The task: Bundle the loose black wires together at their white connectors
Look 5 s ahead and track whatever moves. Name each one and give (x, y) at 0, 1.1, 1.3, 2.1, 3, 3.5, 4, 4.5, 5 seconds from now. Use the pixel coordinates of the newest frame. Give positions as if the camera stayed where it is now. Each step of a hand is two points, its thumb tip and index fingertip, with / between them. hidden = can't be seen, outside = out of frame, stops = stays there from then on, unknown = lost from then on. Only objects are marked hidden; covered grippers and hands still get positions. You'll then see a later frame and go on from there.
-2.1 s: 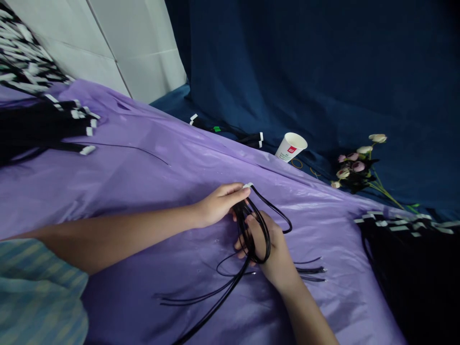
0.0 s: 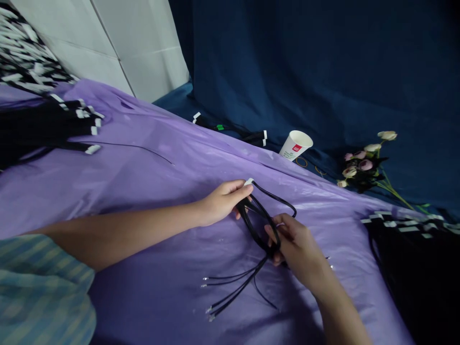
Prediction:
black wire harness with white connectors: (254, 220) (254, 219) (254, 219) (255, 216) (255, 214) (253, 216) (252, 220) (255, 211) (255, 213)
left hand: (255, 187)/(249, 200) (253, 183)/(248, 193) (253, 183)/(247, 194) (249, 180)/(249, 193) stops
right hand: (265, 225)/(269, 231) (280, 218)/(281, 212) (281, 219)/(284, 209) (268, 230)/(274, 219) (268, 251)/(265, 250) (290, 243)/(296, 257) (316, 244)/(318, 271) (286, 296)/(306, 320) (244, 328)/(285, 336)

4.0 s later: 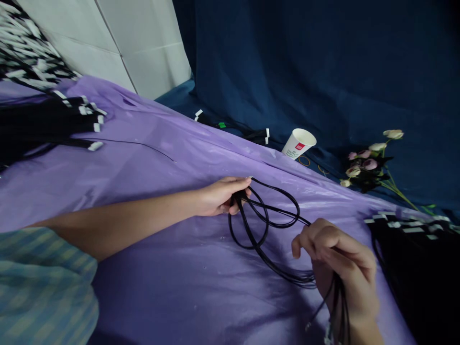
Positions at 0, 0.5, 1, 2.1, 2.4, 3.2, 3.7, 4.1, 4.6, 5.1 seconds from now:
black wire harness with white connectors: (255, 218) (258, 209) (258, 211) (257, 205) (259, 206) (254, 213) (254, 215) (253, 215) (252, 222) (249, 229)
left hand: (252, 178)/(250, 193) (246, 174)/(249, 189) (249, 177)/(252, 190) (244, 172)/(250, 183) (245, 173)/(250, 185) (251, 176)/(252, 190) (253, 178)/(253, 193) (253, 178)/(252, 190) (258, 182)/(254, 197) (257, 194)/(253, 204)
right hand: (321, 243)/(323, 270) (291, 295)/(310, 319) (247, 326)/(289, 335) (226, 299)/(211, 288) (261, 252)/(253, 252) (277, 224)/(274, 221) (296, 216)/(302, 214) (350, 221)/(367, 209) (291, 233)/(314, 225) (289, 229)/(276, 225)

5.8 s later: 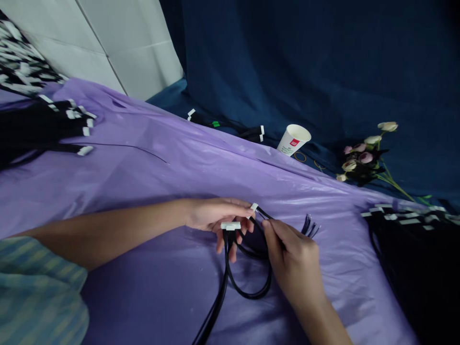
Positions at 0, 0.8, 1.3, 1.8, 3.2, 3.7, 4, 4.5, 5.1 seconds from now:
black wire harness with white connectors: (241, 250) (243, 251) (242, 251) (242, 252) (246, 235) (246, 235) (246, 234) (248, 230) (251, 230)
left hand: (255, 213)/(252, 229) (258, 213)/(254, 230) (258, 214)/(255, 227) (260, 217)/(256, 229) (255, 200)/(248, 217) (255, 199)/(247, 215) (252, 198)/(247, 216) (251, 193)/(248, 210) (249, 194)/(250, 210)
right hand: (267, 226)/(262, 236) (267, 227)/(260, 234) (267, 227)/(258, 233) (267, 227)/(259, 232) (276, 242)/(277, 237) (294, 229)/(298, 219) (291, 227)/(295, 215) (258, 250)/(267, 261) (242, 243)/(243, 250)

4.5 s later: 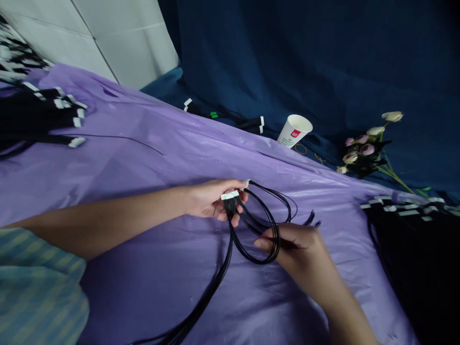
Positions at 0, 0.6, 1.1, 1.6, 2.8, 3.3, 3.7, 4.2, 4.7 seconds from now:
left hand: (249, 184)/(246, 201) (247, 185)/(248, 201) (247, 185)/(248, 199) (249, 184)/(247, 199) (252, 194)/(250, 208) stops
right hand: (256, 241)/(265, 252) (240, 234)/(240, 241) (245, 235)/(242, 249) (272, 221)/(274, 230) (282, 220)/(280, 225) (284, 221)/(282, 227) (284, 220)/(283, 226) (286, 222)/(281, 222) (284, 223)/(283, 221)

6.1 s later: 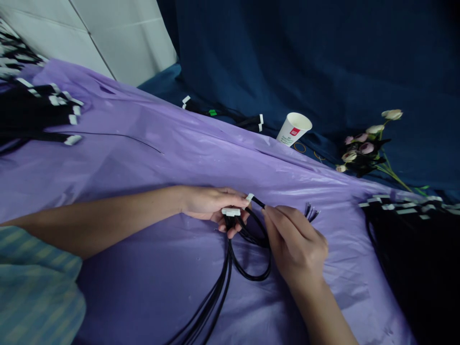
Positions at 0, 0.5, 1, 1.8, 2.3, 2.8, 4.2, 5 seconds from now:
black wire harness with white connectors: (242, 237) (249, 224) (251, 220) (252, 220) (253, 221) (255, 219) (248, 239) (249, 239)
left hand: (254, 206)/(250, 220) (254, 185)/(248, 202) (249, 181)/(249, 197) (248, 182)/(252, 198) (248, 183)/(254, 205) (251, 182)/(251, 198) (252, 203)/(253, 219) (253, 204)/(252, 220)
right hand: (270, 216)/(264, 212) (277, 221)/(295, 220) (258, 224)/(254, 224) (257, 220)/(252, 220) (261, 225)/(263, 227) unknown

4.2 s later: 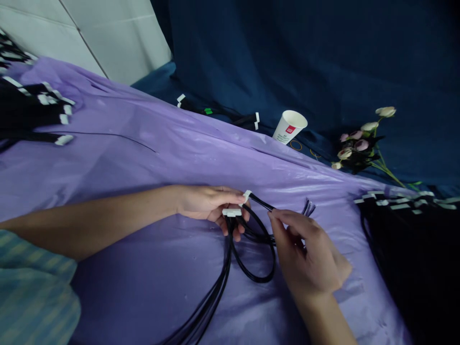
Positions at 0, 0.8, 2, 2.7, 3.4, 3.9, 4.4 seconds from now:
black wire harness with white connectors: (242, 237) (242, 238) (247, 223) (250, 218) stops
left hand: (246, 202)/(247, 217) (247, 202)/(246, 218) (245, 188)/(247, 206) (243, 183)/(250, 200) (245, 184)/(252, 201) (246, 183)/(250, 202) (245, 183)/(247, 203)
right hand: (276, 217)/(277, 215) (272, 217)/(275, 217) (264, 219)/(276, 225) (242, 229)/(239, 243) (249, 227)/(243, 231) (275, 219)/(273, 222) (298, 212)/(296, 214)

